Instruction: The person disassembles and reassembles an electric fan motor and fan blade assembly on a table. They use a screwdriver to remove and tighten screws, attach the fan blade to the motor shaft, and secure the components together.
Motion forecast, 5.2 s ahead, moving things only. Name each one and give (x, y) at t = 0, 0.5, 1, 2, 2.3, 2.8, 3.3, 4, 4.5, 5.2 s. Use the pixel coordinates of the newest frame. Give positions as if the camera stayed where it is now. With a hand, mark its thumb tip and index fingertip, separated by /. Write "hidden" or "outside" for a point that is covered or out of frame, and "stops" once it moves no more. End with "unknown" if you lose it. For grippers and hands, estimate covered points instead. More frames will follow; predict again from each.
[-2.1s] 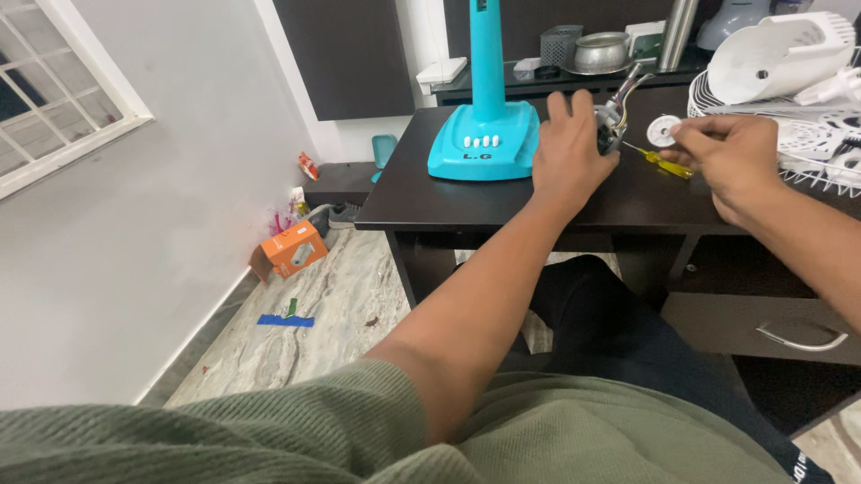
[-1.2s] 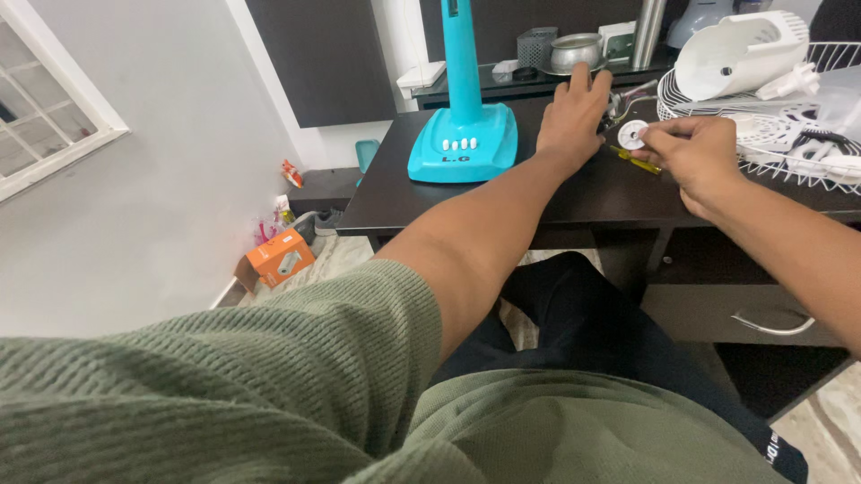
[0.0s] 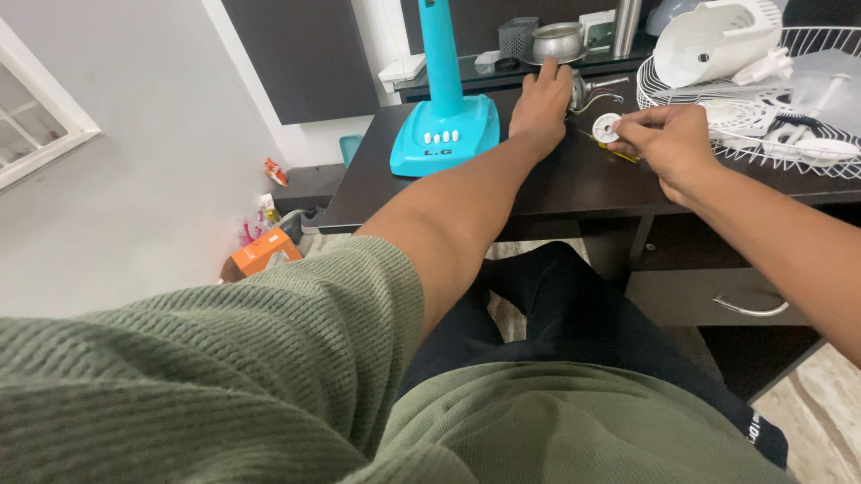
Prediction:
metal fan motor with wires: (573, 91) (566, 95) (570, 99) (570, 99) (570, 99) (570, 99) (579, 102) (579, 104) (569, 90) (557, 121)
small white plastic gear disc: (607, 128) (604, 125) (552, 144) (572, 161) (573, 163) (573, 163) (573, 163) (571, 163) (577, 161) (584, 128)
small metal screw: hidden hidden hidden (547, 101) (565, 112) (615, 93) (643, 143) hidden hidden hidden
left hand: (550, 119)/(565, 83) (547, 124)/(552, 97) (501, 144)/(543, 117) (549, 100)/(547, 80) (560, 107)/(564, 91) (553, 83)/(554, 66) (563, 142)/(593, 82) (571, 127)/(594, 75) (556, 88)/(551, 68) (550, 106)/(536, 110)
right hand: (618, 127)/(616, 127) (615, 126)/(613, 123) (566, 129)/(560, 137) (579, 157)/(583, 139) (576, 121)/(572, 101) (622, 99)/(632, 93) (649, 155)/(651, 138) (586, 178)/(577, 157) (576, 173)/(582, 156) (585, 127)/(575, 118)

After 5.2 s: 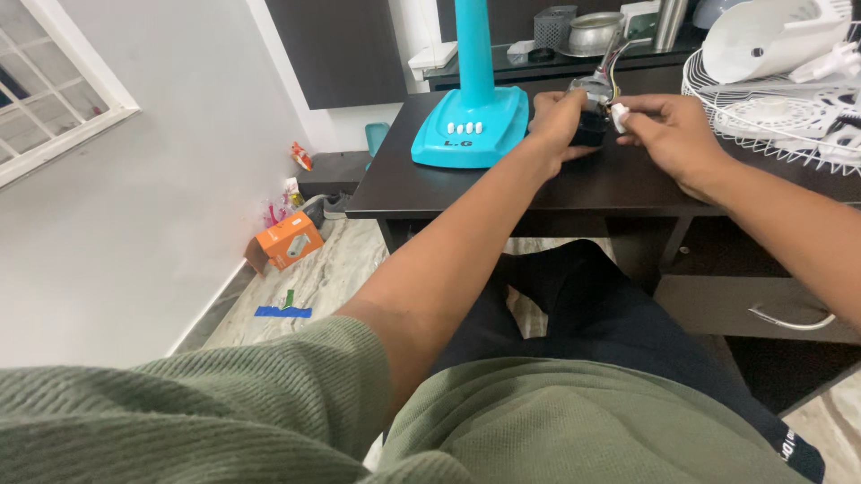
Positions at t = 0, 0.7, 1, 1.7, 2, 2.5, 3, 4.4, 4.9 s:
small white plastic gear disc: (620, 118) (609, 114) (598, 117) (589, 118) (593, 117) (581, 114) (584, 101) (581, 117) (624, 102)
left hand: (586, 94)/(569, 98) (611, 142)/(567, 91) (613, 140)/(563, 88) (602, 145)/(561, 90) (599, 142)/(566, 87) (594, 139)/(570, 88) (587, 144)/(565, 92) (589, 145)/(565, 89) (600, 148)/(565, 93)
right hand: (622, 117)/(612, 107) (616, 121)/(615, 106) (606, 131)/(596, 115) (587, 136)/(598, 120) (592, 128)/(598, 104) (591, 124)/(587, 107) (598, 108)/(599, 102) (583, 137)/(587, 114) (640, 89)/(622, 95)

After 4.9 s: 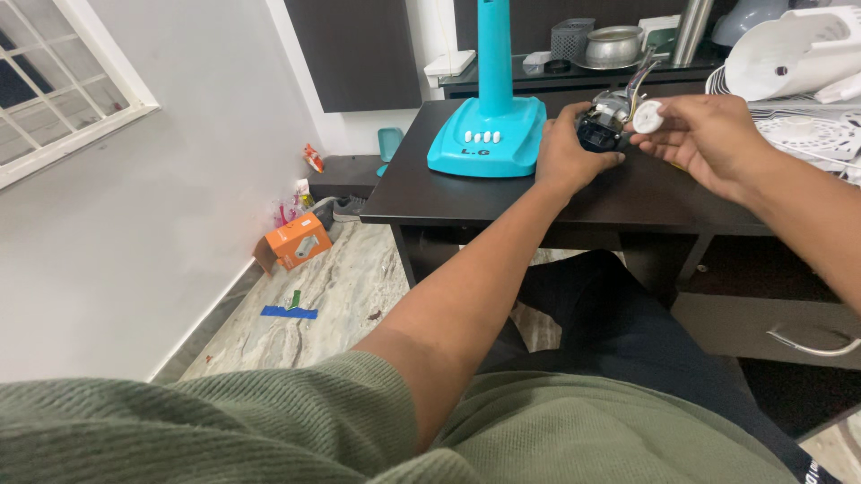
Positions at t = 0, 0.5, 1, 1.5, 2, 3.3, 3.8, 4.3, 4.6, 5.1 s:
small white plastic gear disc: (647, 117) (625, 118) (605, 129) (633, 101) (641, 120) (596, 143) (602, 128) (613, 125) (626, 127) (621, 121)
left hand: (620, 163)/(586, 107) (617, 160)/(586, 107) (618, 161)/(586, 108) (613, 161)/(581, 103) (609, 158)/(583, 107) (600, 165)/(580, 74) (600, 164)/(571, 76) (607, 161)/(575, 74) (609, 160)/(578, 73) (614, 164)/(585, 82)
right hand: (664, 105)/(645, 111) (640, 114)/(629, 114) (616, 142)/(613, 130) (646, 113)/(647, 103) (651, 132)/(657, 125) (605, 159)/(596, 132) (611, 145)/(607, 125) (611, 134)/(618, 118) (643, 111)/(636, 122) (628, 137)/(630, 119)

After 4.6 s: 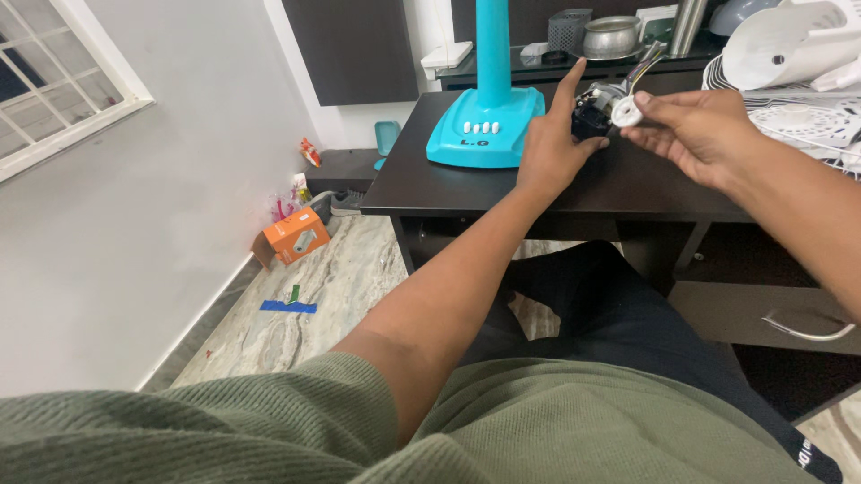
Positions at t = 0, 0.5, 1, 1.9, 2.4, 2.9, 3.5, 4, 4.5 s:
metal fan motor with wires: (596, 110) (600, 113) (602, 114) (602, 116) (606, 114) (608, 110) (617, 113) (600, 75) (599, 89)
small white plastic gear disc: (626, 113) (620, 107) (616, 121) (627, 111) (644, 115) (669, 99) (653, 129) (666, 120) (664, 116)
left hand: (608, 148)/(577, 59) (613, 151)/(584, 68) (611, 165)/(581, 89) (614, 165)/(579, 89) (624, 163)/(582, 80) (613, 142)/(598, 47) (615, 168)/(609, 76) (595, 32)/(606, 60) (615, 140)/(583, 47)
right hand: (642, 96)/(636, 108) (627, 124)/(629, 106) (619, 140)/(614, 117) (642, 104)/(638, 109) (664, 106)/(653, 115) (687, 91)/(679, 95) (669, 122)/(660, 125) (689, 111)/(676, 118) (680, 116)/(670, 112)

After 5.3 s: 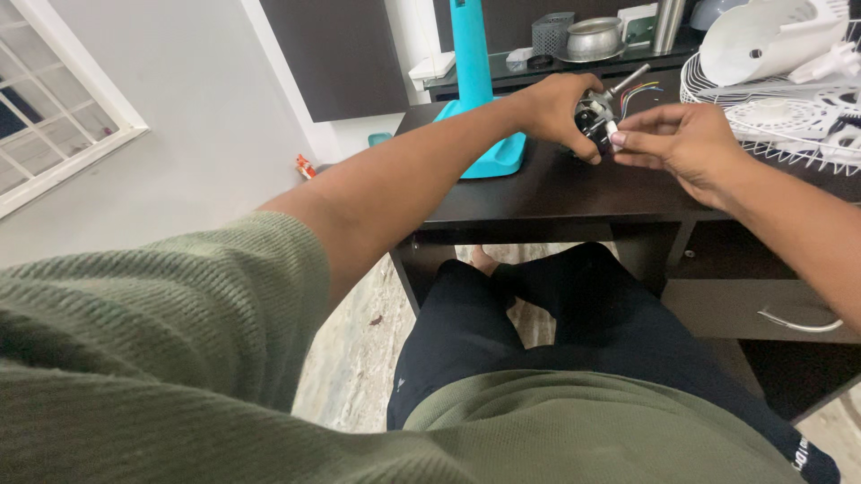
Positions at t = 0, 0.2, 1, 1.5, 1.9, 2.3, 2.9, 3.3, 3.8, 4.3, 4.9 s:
small white plastic gear disc: (613, 133) (613, 131) (612, 127) (609, 125) (608, 125) (630, 121) (627, 123) (627, 119) (624, 124) (627, 109) (611, 113)
left hand: (590, 161)/(596, 88) (590, 158)/(594, 91) (587, 156)/(587, 91) (588, 156)/(586, 93) (587, 157)/(588, 91) (593, 154)/(592, 91) (603, 148)/(593, 102) (607, 148)/(598, 113) (606, 149)/(600, 93) (605, 151)/(593, 97) (600, 154)/(595, 104)
right hand: (625, 136)/(623, 131) (623, 142)/(618, 124) (620, 127)/(611, 114) (622, 139)/(611, 114) (619, 144)/(610, 117) (645, 111)/(631, 117) (641, 129)/(644, 122) (631, 131)/(640, 116) (630, 137)/(638, 120) (634, 116)/(644, 103) (618, 131)/(616, 105)

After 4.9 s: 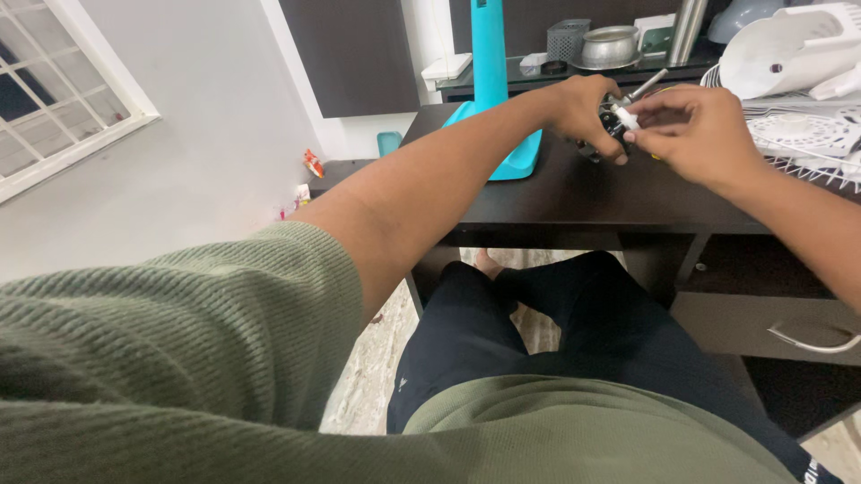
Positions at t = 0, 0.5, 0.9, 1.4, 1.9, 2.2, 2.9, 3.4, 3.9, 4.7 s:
small white plastic gear disc: (626, 118) (612, 116) (612, 127) (612, 127) (612, 127) (612, 127) (618, 133) (643, 122) (649, 113) (647, 110)
small metal screw: hidden hidden hidden hidden hidden (670, 122) (664, 81) (670, 77) (662, 101) (660, 97)
left hand: (612, 160)/(608, 109) (633, 145)/(555, 75) (639, 161)/(562, 83) (635, 165)/(562, 95) (632, 160)/(559, 99) (630, 163)/(560, 97) (624, 169)/(574, 97) (625, 160)/(583, 89) (618, 138)/(597, 81) (665, 122)/(660, 86)
right hand: (631, 137)/(631, 111) (627, 127)/(620, 103) (715, 118)/(707, 110) (696, 156)/(699, 140) (684, 130)/(690, 115) (684, 126)/(687, 114) (677, 87)/(679, 75) (687, 86)/(690, 76) (669, 108)/(668, 96) (668, 102)/(668, 92)

